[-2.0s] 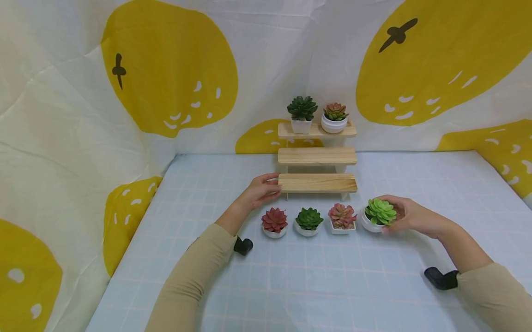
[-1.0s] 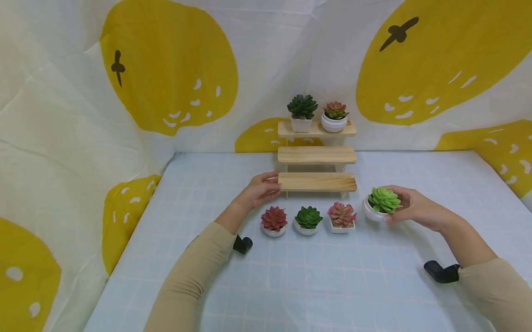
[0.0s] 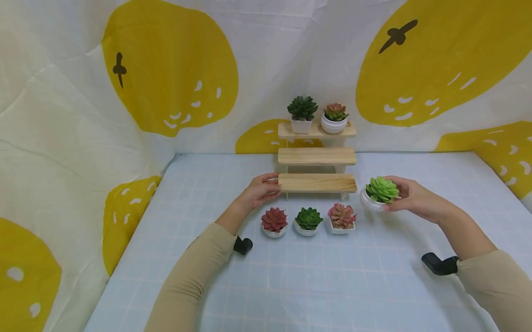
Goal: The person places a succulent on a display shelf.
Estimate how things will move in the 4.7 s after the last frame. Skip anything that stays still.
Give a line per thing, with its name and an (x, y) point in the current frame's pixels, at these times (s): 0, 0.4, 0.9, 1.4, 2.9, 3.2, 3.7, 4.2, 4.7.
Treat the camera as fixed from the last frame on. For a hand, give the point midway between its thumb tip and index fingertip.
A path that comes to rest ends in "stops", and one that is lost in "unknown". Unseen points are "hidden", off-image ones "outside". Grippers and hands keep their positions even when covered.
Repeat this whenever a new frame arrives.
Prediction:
light green succulent in round white pot: (379, 194) (377, 188) (371, 181) (361, 170) (323, 145) (316, 146) (308, 146) stops
right hand: (381, 196) (378, 190) (372, 184) (360, 173) (321, 146) (315, 146) (307, 145) stops

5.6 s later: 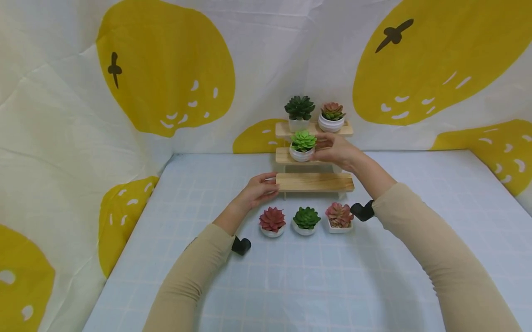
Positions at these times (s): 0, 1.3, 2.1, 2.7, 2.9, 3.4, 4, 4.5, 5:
right hand: (313, 145) (338, 173) (350, 197) (351, 210) (349, 213) (343, 219) stops

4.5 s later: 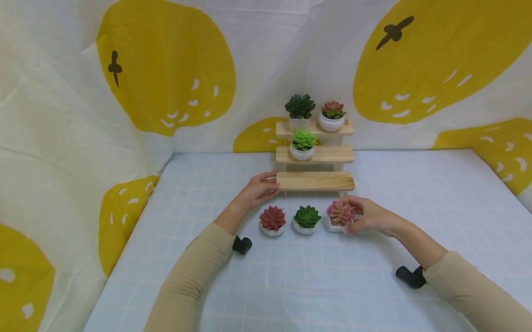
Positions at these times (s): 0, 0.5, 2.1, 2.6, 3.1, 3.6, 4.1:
pink succulent in square white pot: (340, 217) (340, 213) (349, 193) (350, 184) (352, 174) (351, 164) (350, 154)
right hand: (341, 220) (343, 217) (350, 195) (352, 187) (353, 176) (353, 166) (350, 157)

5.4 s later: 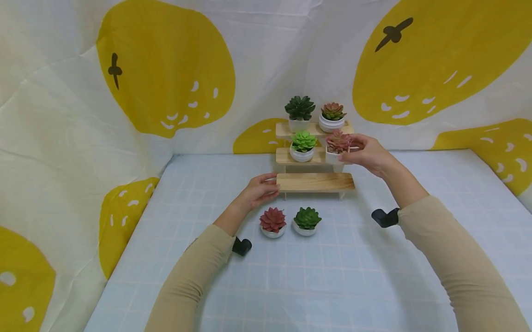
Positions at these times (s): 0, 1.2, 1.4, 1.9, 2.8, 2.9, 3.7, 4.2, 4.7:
right hand: (340, 148) (338, 144) (338, 144) (344, 144) (355, 155) (355, 156) (345, 176) (337, 187) (332, 198)

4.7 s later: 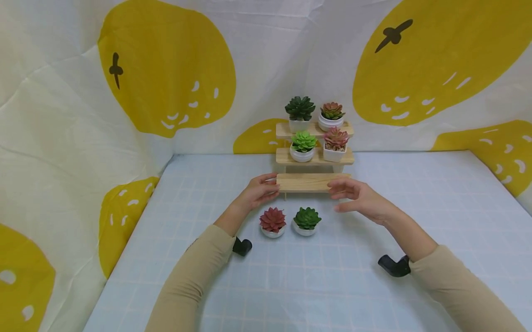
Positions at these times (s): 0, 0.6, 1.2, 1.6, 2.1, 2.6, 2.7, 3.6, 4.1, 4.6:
dark green succulent in round white pot: (307, 221) (307, 221) (307, 221) (307, 221) (306, 221) (306, 221) (305, 221) (305, 217) (307, 213) (306, 207)
right hand: (332, 198) (321, 212) (314, 219) (311, 221) (307, 223) (305, 223) (305, 223) (305, 219) (306, 213) (306, 207)

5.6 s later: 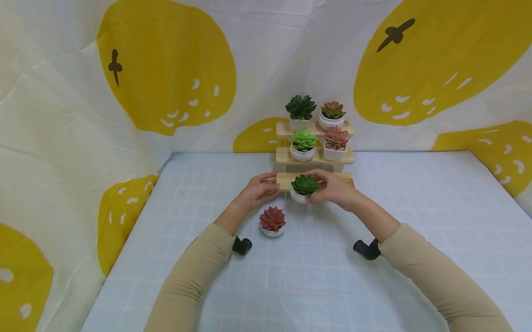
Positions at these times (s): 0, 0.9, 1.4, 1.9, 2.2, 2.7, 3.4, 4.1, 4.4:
dark green succulent in round white pot: (304, 189) (303, 177) stops
right hand: (304, 189) (303, 176) (303, 175) (304, 174) (307, 174) (316, 184) (316, 204) (301, 212) (294, 215)

